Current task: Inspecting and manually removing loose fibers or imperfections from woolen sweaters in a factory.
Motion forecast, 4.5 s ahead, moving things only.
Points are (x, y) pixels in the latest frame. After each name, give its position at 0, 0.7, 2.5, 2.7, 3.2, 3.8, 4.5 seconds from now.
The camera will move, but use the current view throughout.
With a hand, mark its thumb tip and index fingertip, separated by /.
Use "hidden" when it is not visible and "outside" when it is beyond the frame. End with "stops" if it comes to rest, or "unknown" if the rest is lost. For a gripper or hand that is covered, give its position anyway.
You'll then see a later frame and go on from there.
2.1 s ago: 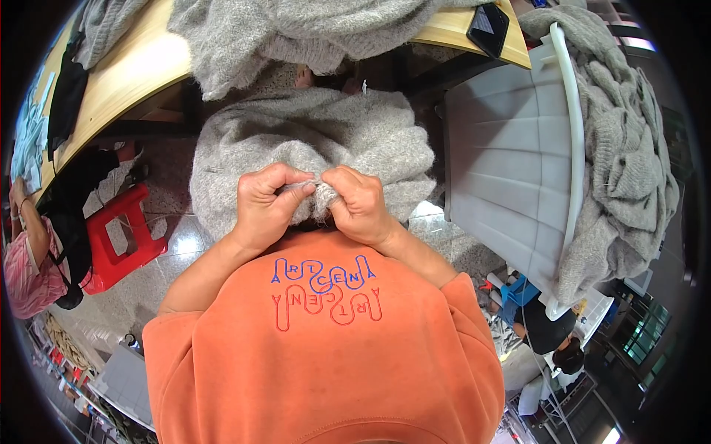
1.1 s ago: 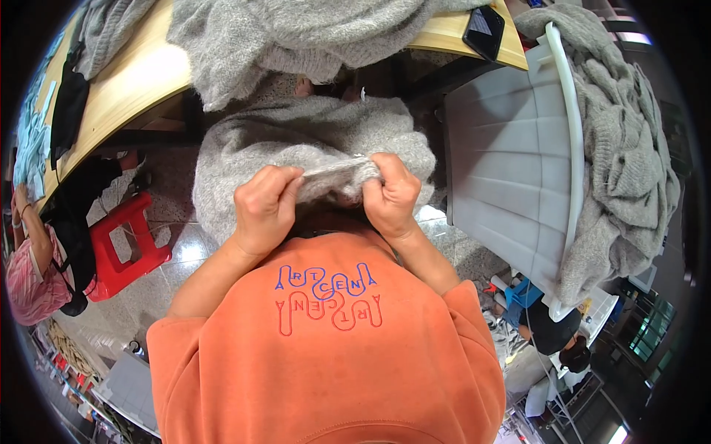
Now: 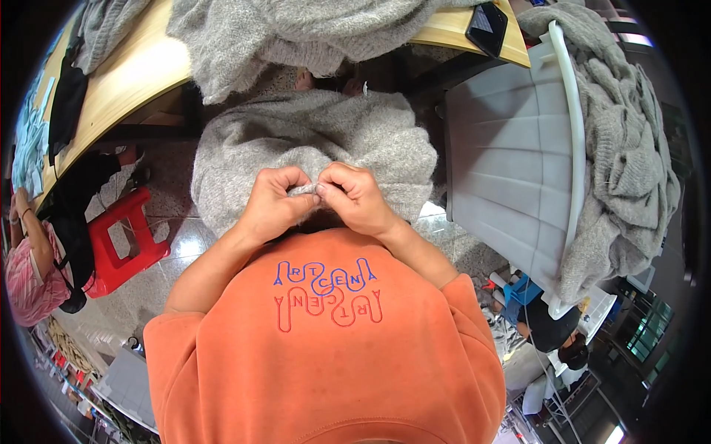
left hand: (318, 193)/(311, 198) (272, 160)/(271, 161) (314, 192)/(316, 186) (312, 188)/(313, 183) (313, 183)/(313, 183) (288, 178)/(295, 173) (302, 196)/(300, 192)
right hand: (320, 186)/(321, 190) (359, 194)/(354, 183) (342, 195)/(324, 182) (340, 196)/(324, 182) (340, 195)/(331, 187) (348, 184)/(352, 180) (327, 181)/(327, 181)

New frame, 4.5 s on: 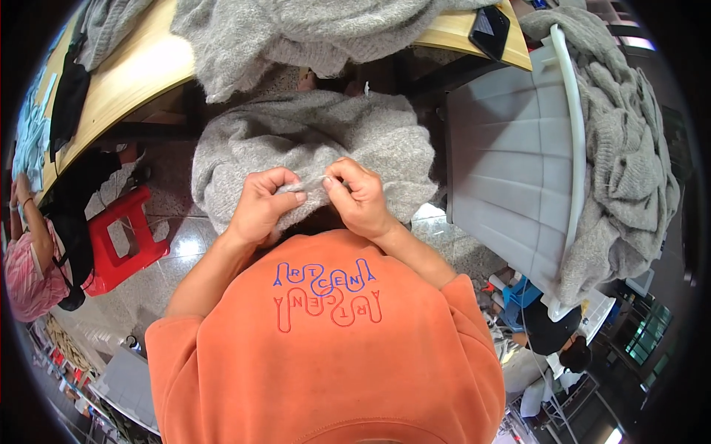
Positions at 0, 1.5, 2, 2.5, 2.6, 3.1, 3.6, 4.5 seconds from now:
left hand: (303, 196)/(301, 193) (316, 187)/(321, 195) (322, 195)/(325, 193) (316, 191)/(321, 190) (316, 192)/(319, 189) (315, 201)/(314, 192) (308, 195)/(309, 189) (305, 192)/(307, 175)
right hand: (328, 181)/(328, 181) (335, 203)/(326, 191) (340, 210)/(333, 201) (334, 207)/(329, 200) (332, 204)/(328, 197) (339, 199)/(323, 194) (335, 203)/(322, 188) (348, 184)/(343, 157)

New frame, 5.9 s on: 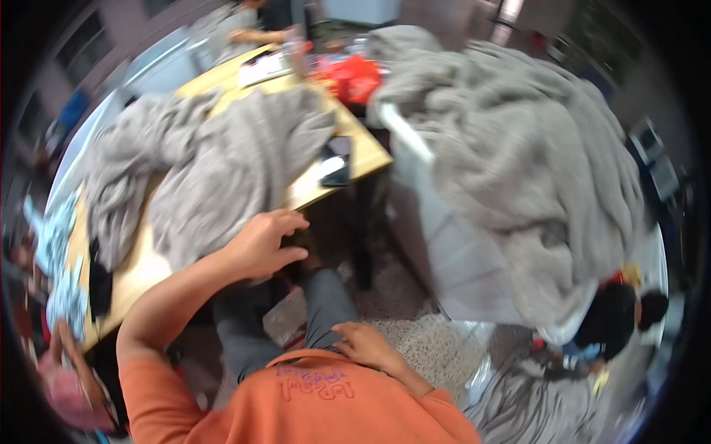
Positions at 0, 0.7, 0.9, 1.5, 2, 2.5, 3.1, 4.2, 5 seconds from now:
grey wool sweater: (267, 150) (228, 171) (209, 164) (185, 242) (212, 227) (235, 187) (146, 293) (258, 326) (202, 320)
left hand: (298, 257)/(303, 227) (137, 187)/(139, 185) (56, 127)/(59, 123) (111, 294)/(125, 273) (174, 313)/(175, 291) (187, 160)/(194, 151) (147, 315)/(162, 317) (219, 386)/(215, 376) unknown
right hand: (334, 350)/(331, 334) (318, 353)/(315, 340) (311, 354)/(313, 342) (273, 321)/(270, 281) (263, 279)/(252, 270) (277, 326)/(272, 312) (273, 282)/(251, 285) (292, 349)/(287, 337) (357, 269)/(359, 259)

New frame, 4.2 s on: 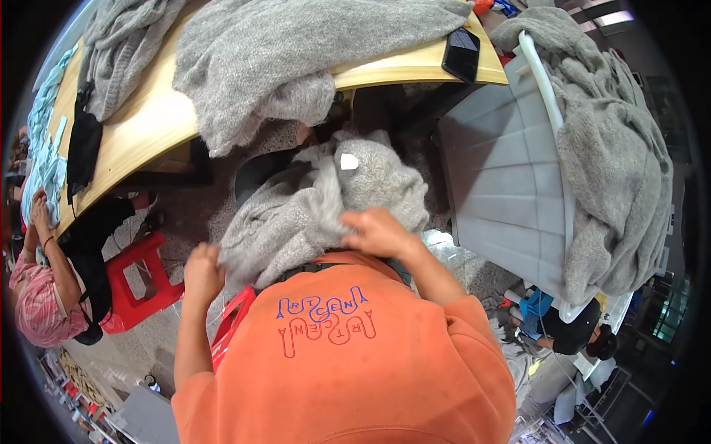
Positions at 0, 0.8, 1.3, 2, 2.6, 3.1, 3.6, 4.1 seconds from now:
grey wool sweater: (322, 205) (266, 193) (267, 284) (320, 215) (316, 211) (317, 207) (321, 209) (325, 211)
right hand: (346, 241)/(342, 222) (498, 186)/(506, 176) (424, 263)/(438, 236) (367, 217)/(362, 209) (326, 223)/(322, 207) (336, 214)/(336, 213) (375, 252)/(378, 237) (424, 220)/(417, 209)

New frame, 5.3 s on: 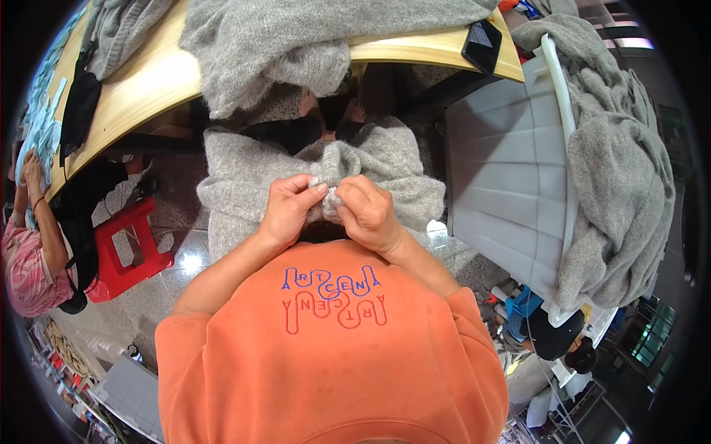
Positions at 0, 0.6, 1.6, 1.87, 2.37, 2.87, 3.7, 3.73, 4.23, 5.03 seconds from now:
grey wool sweater: (320, 178) (324, 180) (325, 182) (328, 175) (292, 188) (283, 187) (271, 198) (272, 198) (271, 199) (302, 183)
left hand: (323, 189)/(327, 196) (314, 202)/(318, 196) (316, 201)/(314, 196) (324, 209)/(322, 204) (341, 207)/(332, 209) (322, 171)/(317, 184) (349, 190)/(347, 198) (348, 190)/(346, 198) (347, 196)/(342, 202) (329, 201)/(331, 200)
right hand: (344, 205)/(341, 197) (330, 203)/(330, 194) (373, 191)/(372, 177) (331, 210)/(329, 199) (344, 199)/(346, 196) (396, 190)/(390, 184) (364, 208)/(352, 201) (363, 208)/(351, 202) (361, 209)/(349, 199) (346, 206)/(335, 200)

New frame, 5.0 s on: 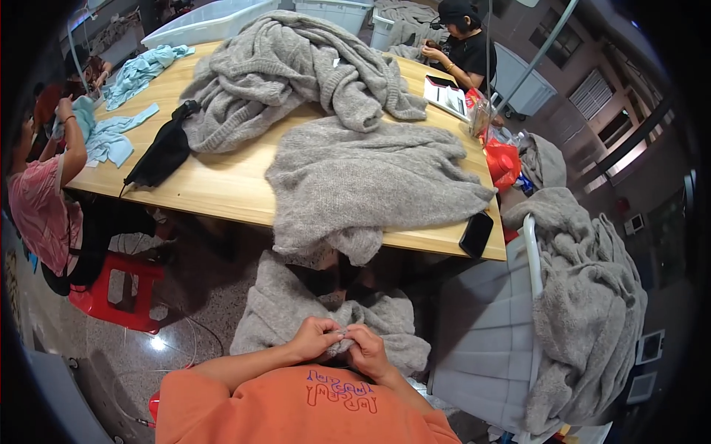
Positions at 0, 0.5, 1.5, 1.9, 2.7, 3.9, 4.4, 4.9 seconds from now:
grey wool sweater: (324, 316) (328, 317) (328, 313) (331, 322) (332, 317) (337, 327) stops
left hand: (341, 336)/(342, 335) (337, 340)/(338, 339) (341, 326)/(342, 328) (342, 344)/(344, 343) (331, 337)/(329, 331) (311, 309)/(312, 308) (345, 337)/(344, 337) (345, 339)/(341, 345)
right hand: (353, 342)/(348, 334) (349, 346)/(342, 341) (352, 332)/(354, 332) (355, 346)/(355, 341) (344, 337)/(345, 330) (363, 359)/(362, 353) (348, 359)/(346, 354) (352, 354)/(351, 346)

